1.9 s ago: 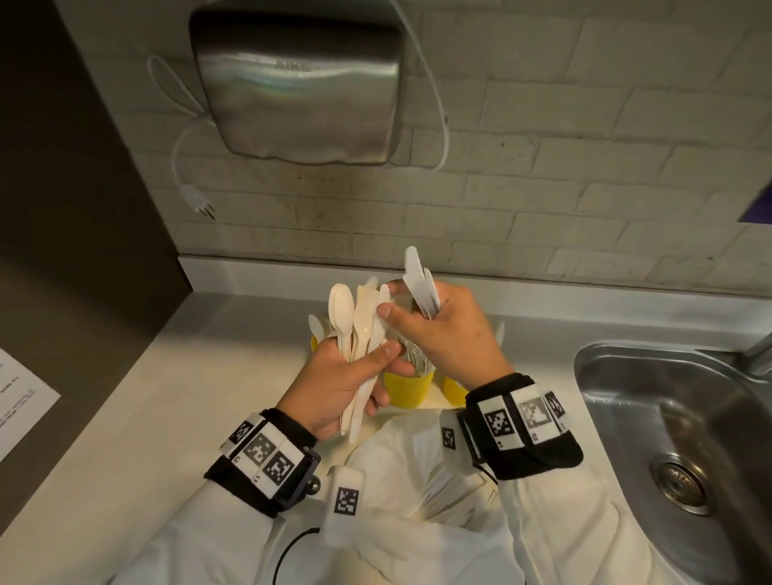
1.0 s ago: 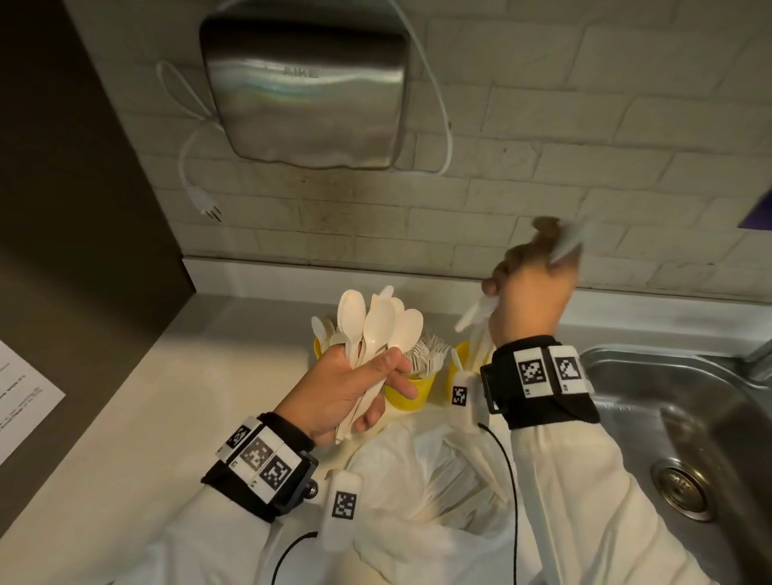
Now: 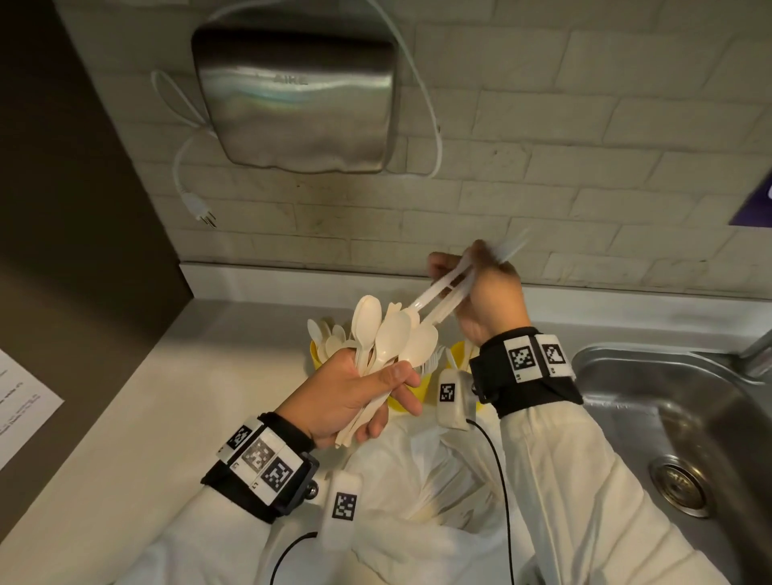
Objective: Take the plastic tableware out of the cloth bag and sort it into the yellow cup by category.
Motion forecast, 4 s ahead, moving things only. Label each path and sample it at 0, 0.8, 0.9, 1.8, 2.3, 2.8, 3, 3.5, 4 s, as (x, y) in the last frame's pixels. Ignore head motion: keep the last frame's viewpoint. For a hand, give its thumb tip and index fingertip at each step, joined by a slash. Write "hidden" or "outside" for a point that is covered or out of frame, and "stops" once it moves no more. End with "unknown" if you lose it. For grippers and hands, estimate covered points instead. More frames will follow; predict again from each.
bunch of white plastic spoons: (382, 351) (383, 344) (381, 343) (389, 346) (379, 342) (374, 339) (339, 334) (356, 350) (351, 347)
bunch of white plastic knives: (472, 277) (455, 262) (458, 261) (509, 246) (451, 256) (486, 261) (509, 266) (430, 309) (413, 316)
left hand: (411, 358)/(416, 382) (406, 352)/(419, 374) (405, 351)/(416, 373) (417, 358)/(422, 380) (400, 355)/(414, 373) (394, 347)/(394, 376) (370, 317)/(358, 358) (383, 323)/(407, 324) (373, 326)/(384, 343)
right hand: (476, 246)/(461, 254) (416, 270)/(419, 287) (415, 266)/(419, 281) (466, 226)/(455, 237) (410, 264)/(409, 276) (476, 229)/(464, 241) (504, 222)/(502, 244) (382, 296)/(388, 332) (381, 309)/(385, 338)

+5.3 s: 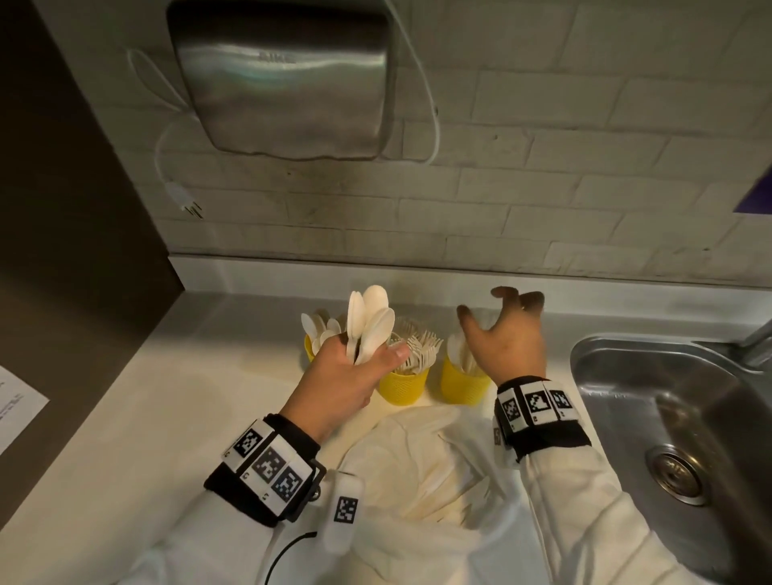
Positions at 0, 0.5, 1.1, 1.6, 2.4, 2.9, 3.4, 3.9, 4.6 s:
bunch of white plastic spoons: (367, 332) (377, 339) (417, 342) (402, 337) (360, 310) (351, 289) (347, 284) (353, 314) (328, 329)
left hand: (403, 346)/(378, 368) (398, 350)/(380, 355) (413, 381)/(412, 358) (408, 356)/(400, 350) (364, 328)/(364, 301) (355, 328)/(361, 304) (297, 274)/(341, 299) (312, 354)/(306, 344) (309, 345)/(310, 347)
right hand: (462, 308)/(493, 294) (420, 343)/(401, 328) (392, 325)/(408, 337) (394, 303)/(401, 313) (362, 260)/(377, 277) (305, 303)/(316, 298) (314, 283)/(328, 309) (330, 312)/(342, 334) (313, 331)/(329, 294)

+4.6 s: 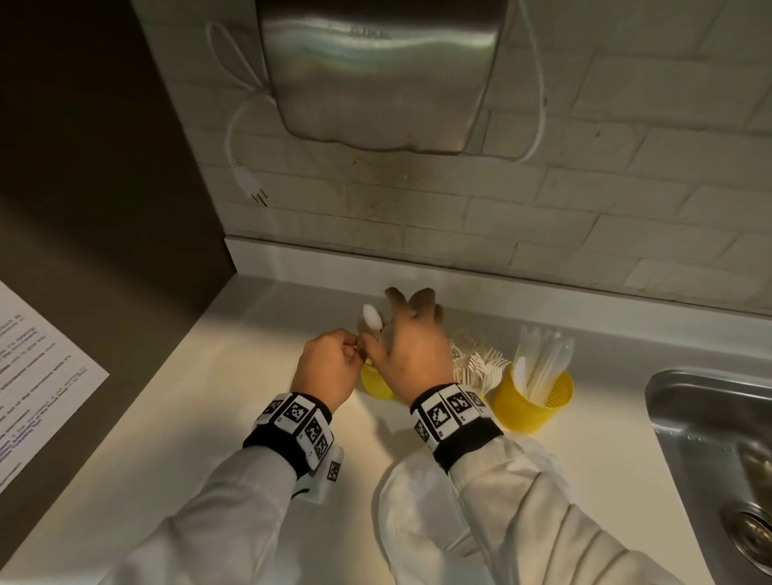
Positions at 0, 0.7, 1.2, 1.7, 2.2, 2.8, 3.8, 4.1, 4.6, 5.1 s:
white cloth bag: (440, 522) (440, 522) (440, 522) (440, 522) (487, 534) (487, 533) (507, 539) (497, 533) stops
left hand: (361, 349)/(363, 350) (357, 350)/(360, 347) (358, 359)/(350, 338) (464, 486)/(467, 468) (500, 556)/(480, 471) (510, 574)/(473, 511) (512, 578)/(465, 513) (491, 515)/(474, 496) (524, 574)/(462, 496) (485, 541)/(467, 473)
right hand: (369, 336)/(388, 297) (380, 343)/(376, 324) (372, 333)/(382, 297) (528, 410)/(509, 409) (546, 534)/(546, 549) (529, 481)/(525, 472) (577, 557)/(533, 552) outside (560, 580)/(527, 564) (550, 576)/(516, 500)

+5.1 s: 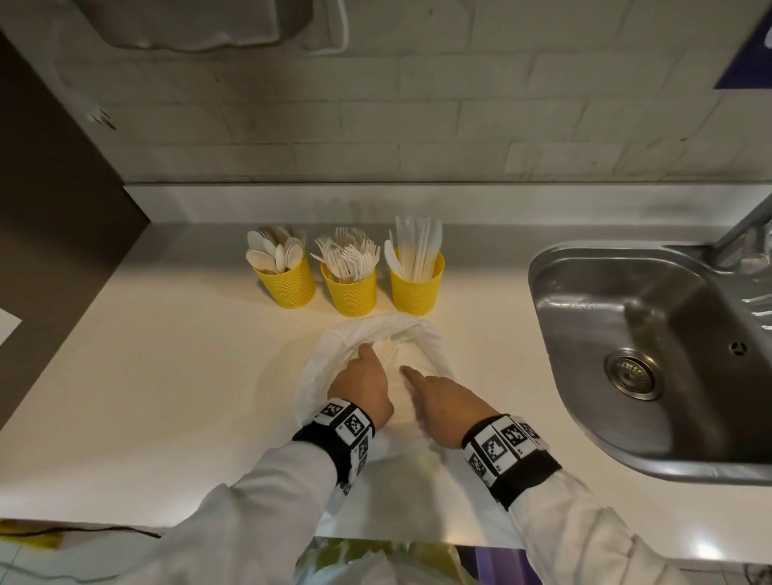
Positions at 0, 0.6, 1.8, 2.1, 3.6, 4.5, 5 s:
bunch of mixed plastic cutlery: (388, 372) (356, 343) (344, 232) (351, 233) (242, 256) (258, 264) (245, 258)
white cloth bag: (384, 390) (400, 388) (376, 395) stops
left hand: (377, 398)/(362, 351) (380, 348)/(374, 346) (386, 255)/(374, 222) (386, 241)/(387, 241) (288, 280)/(287, 288) (294, 286)/(298, 294) (291, 278)/(286, 292)
right hand: (426, 411)/(403, 364) (417, 369)/(424, 359) (370, 243)/(331, 238) (375, 245)/(330, 250) (234, 154)/(242, 162) (322, 74)/(305, 88) (244, 167)/(250, 162)

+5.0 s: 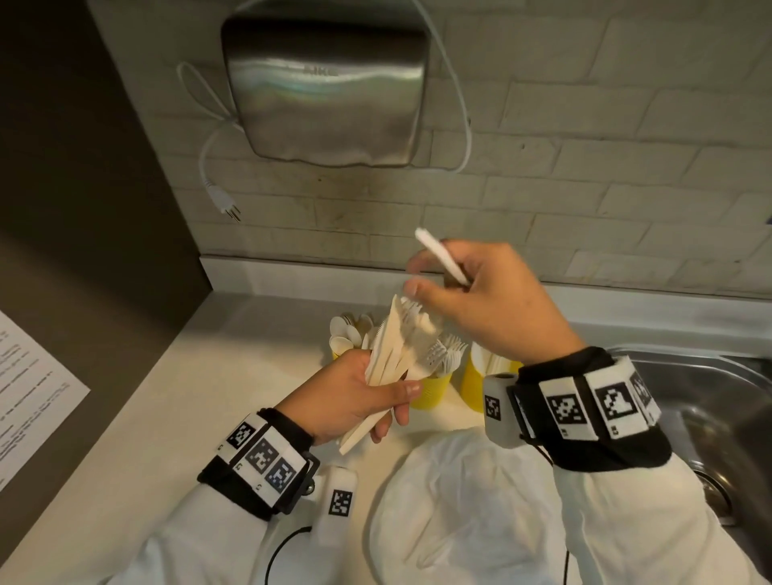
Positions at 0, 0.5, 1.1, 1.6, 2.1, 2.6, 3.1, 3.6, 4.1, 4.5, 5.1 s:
bunch of mixed plastic cutlery: (388, 365) (389, 367) (395, 365) (389, 352) (393, 367) (393, 358) (393, 358) (394, 356) (398, 355) stops
bunch of white and cream plastic knives: (452, 267) (427, 281) (495, 263) (468, 251) (445, 279) (445, 268) (464, 257) (489, 264) (567, 220) (470, 273) (542, 250)
left hand: (418, 385)/(413, 399) (419, 382)/(413, 395) (422, 384)/(421, 389) (413, 371)/(413, 376) (416, 393)/(417, 390) (418, 377)/(419, 377) (416, 380)/(416, 383) (416, 381)/(415, 383) (420, 381)/(420, 380) stops
right hand: (411, 285)/(412, 279) (392, 302)/(397, 298) (483, 223)/(476, 235) (426, 257)/(426, 266) (416, 307)/(408, 311) (423, 282)/(410, 284) (425, 270)/(425, 272) (458, 244)/(449, 260) (545, 180)/(525, 196) (429, 277)/(428, 288) (556, 207)/(533, 210)

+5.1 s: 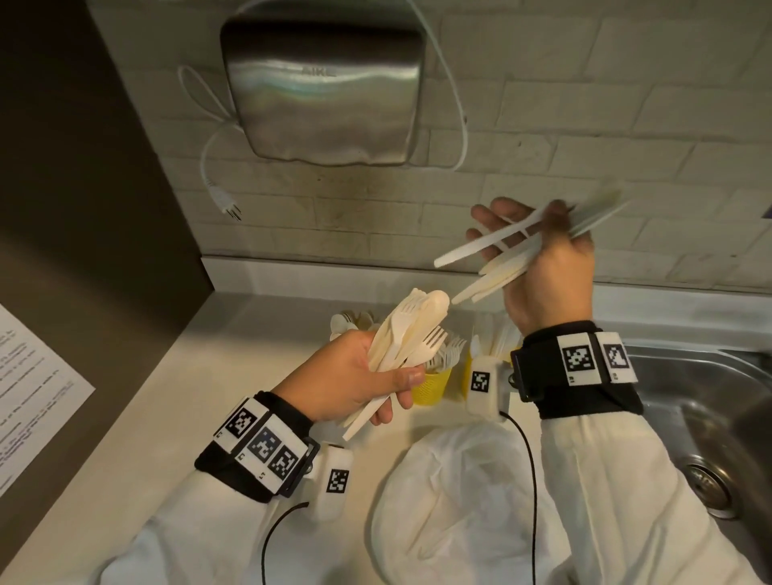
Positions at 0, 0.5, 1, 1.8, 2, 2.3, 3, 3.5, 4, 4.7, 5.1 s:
bunch of mixed plastic cutlery: (399, 351) (387, 334) (389, 336) (384, 330) (383, 326) (390, 324) (388, 317) (386, 312) (392, 321) stops
bunch of white and cream plastic knives: (537, 245) (461, 270) (475, 251) (452, 274) (484, 265) (479, 262) (542, 230) (451, 245) (449, 252) (484, 251) (500, 246)
left hand: (422, 371)/(422, 370) (413, 347)/(412, 352) (413, 350)/(414, 350) (411, 347)/(413, 352) (406, 345)/(406, 349) (411, 344)/(413, 347) (402, 334)/(403, 337) (395, 329)/(402, 323) (407, 340)/(409, 338) (407, 342)/(413, 330) (405, 341)/(412, 330)
right hand: (551, 202)/(528, 206) (421, 296)/(415, 269) (434, 261)/(432, 265) (412, 293)/(421, 292) (439, 263)/(449, 265) (438, 257)/(438, 282) (527, 191)/(514, 204) (419, 267)/(430, 279) (425, 277)/(413, 274) (444, 246)/(444, 259) (469, 233)/(456, 253)

